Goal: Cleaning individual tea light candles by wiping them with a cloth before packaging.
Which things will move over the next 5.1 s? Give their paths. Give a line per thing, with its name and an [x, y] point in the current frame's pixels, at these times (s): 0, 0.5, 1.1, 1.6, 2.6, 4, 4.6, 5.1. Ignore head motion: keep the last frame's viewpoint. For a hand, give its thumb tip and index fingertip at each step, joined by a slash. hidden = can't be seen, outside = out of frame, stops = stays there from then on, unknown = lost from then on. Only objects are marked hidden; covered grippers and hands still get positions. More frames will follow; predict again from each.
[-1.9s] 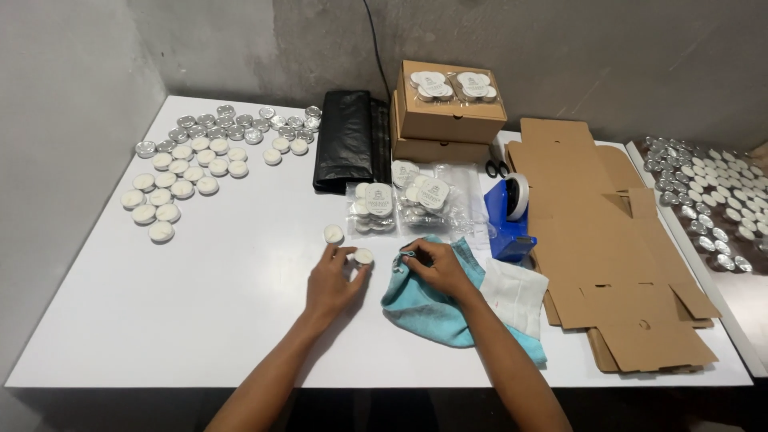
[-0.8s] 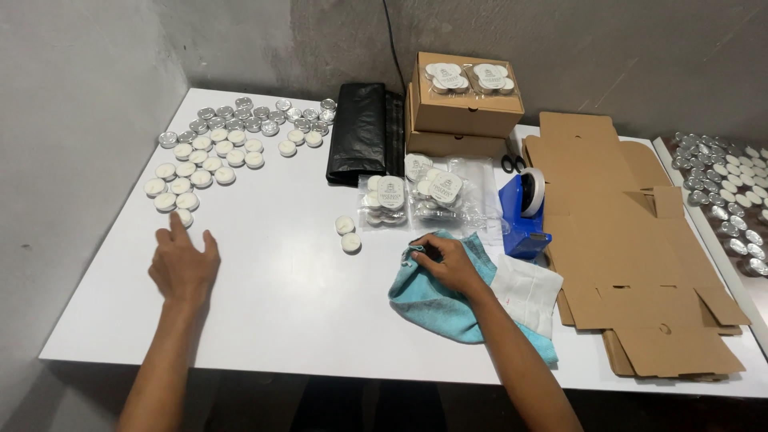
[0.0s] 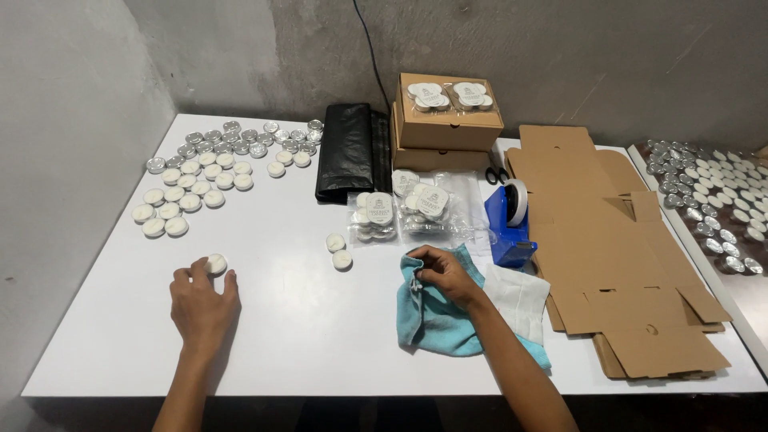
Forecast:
white tea light candle: [216, 264] [225, 261] [312, 243] [397, 260] stops
left hand: [228, 274]/[203, 264] [237, 265]/[211, 263] [323, 251]/[303, 230] [406, 273]/[394, 248] [405, 277]/[397, 253] stops
right hand: [417, 274]/[408, 260] [421, 268]/[421, 282] [450, 281]/[438, 277] [431, 265]/[411, 257] [415, 273]/[408, 256] [416, 273]/[408, 257] [415, 272]/[406, 256] [416, 271]/[412, 261]

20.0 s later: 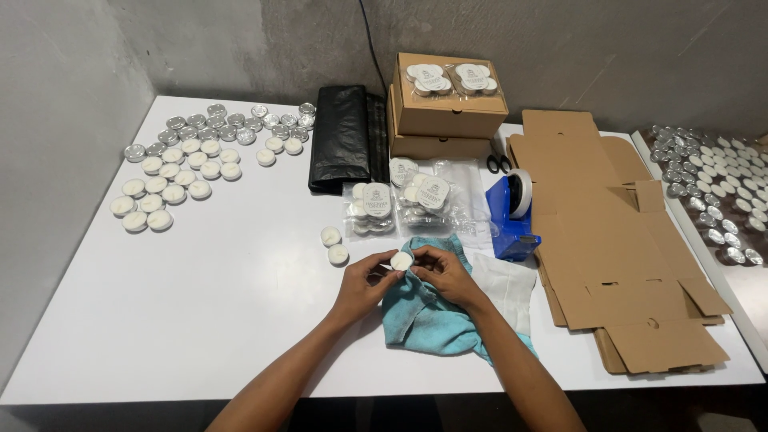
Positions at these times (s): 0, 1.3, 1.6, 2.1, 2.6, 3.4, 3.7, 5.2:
white tea light candle: [401, 262] [401, 261] [400, 260] [400, 260] [402, 263] [401, 258] [401, 260] [358, 249]
left hand: [403, 273]/[396, 251] [402, 275]/[394, 253] [400, 274]/[393, 252] [402, 274]/[394, 253] [403, 276]/[397, 254] [397, 270]/[393, 248] [397, 271]/[395, 250] [278, 245]/[255, 224]

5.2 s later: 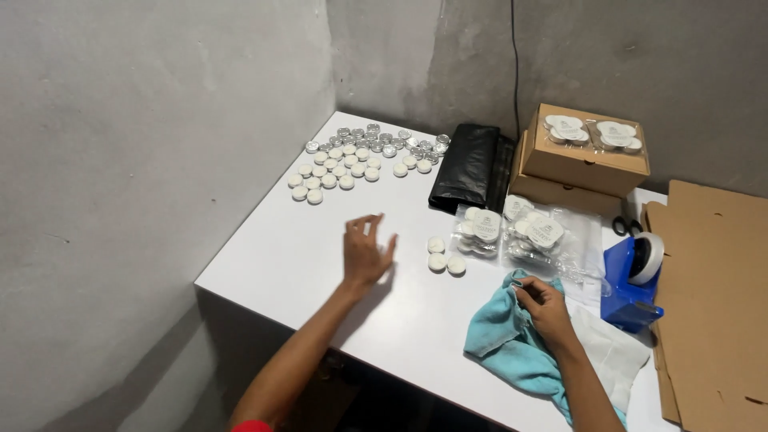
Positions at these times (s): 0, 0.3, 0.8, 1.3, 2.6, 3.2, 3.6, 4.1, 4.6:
white tea light candle: [314, 197] [314, 197] [334, 206] [500, 277] stops
left hand: [394, 238]/[382, 216] [326, 209]/[304, 206] [336, 216]/[325, 204] [498, 289]/[494, 263] [497, 288]/[494, 269] stops
right hand: [513, 288]/[509, 287] [509, 289]/[506, 288] [510, 290]/[505, 285] [516, 285]/[519, 269] [504, 290]/[503, 270] [505, 289]/[503, 269] [504, 290]/[503, 270] [506, 290]/[505, 281] [501, 291]/[502, 277]

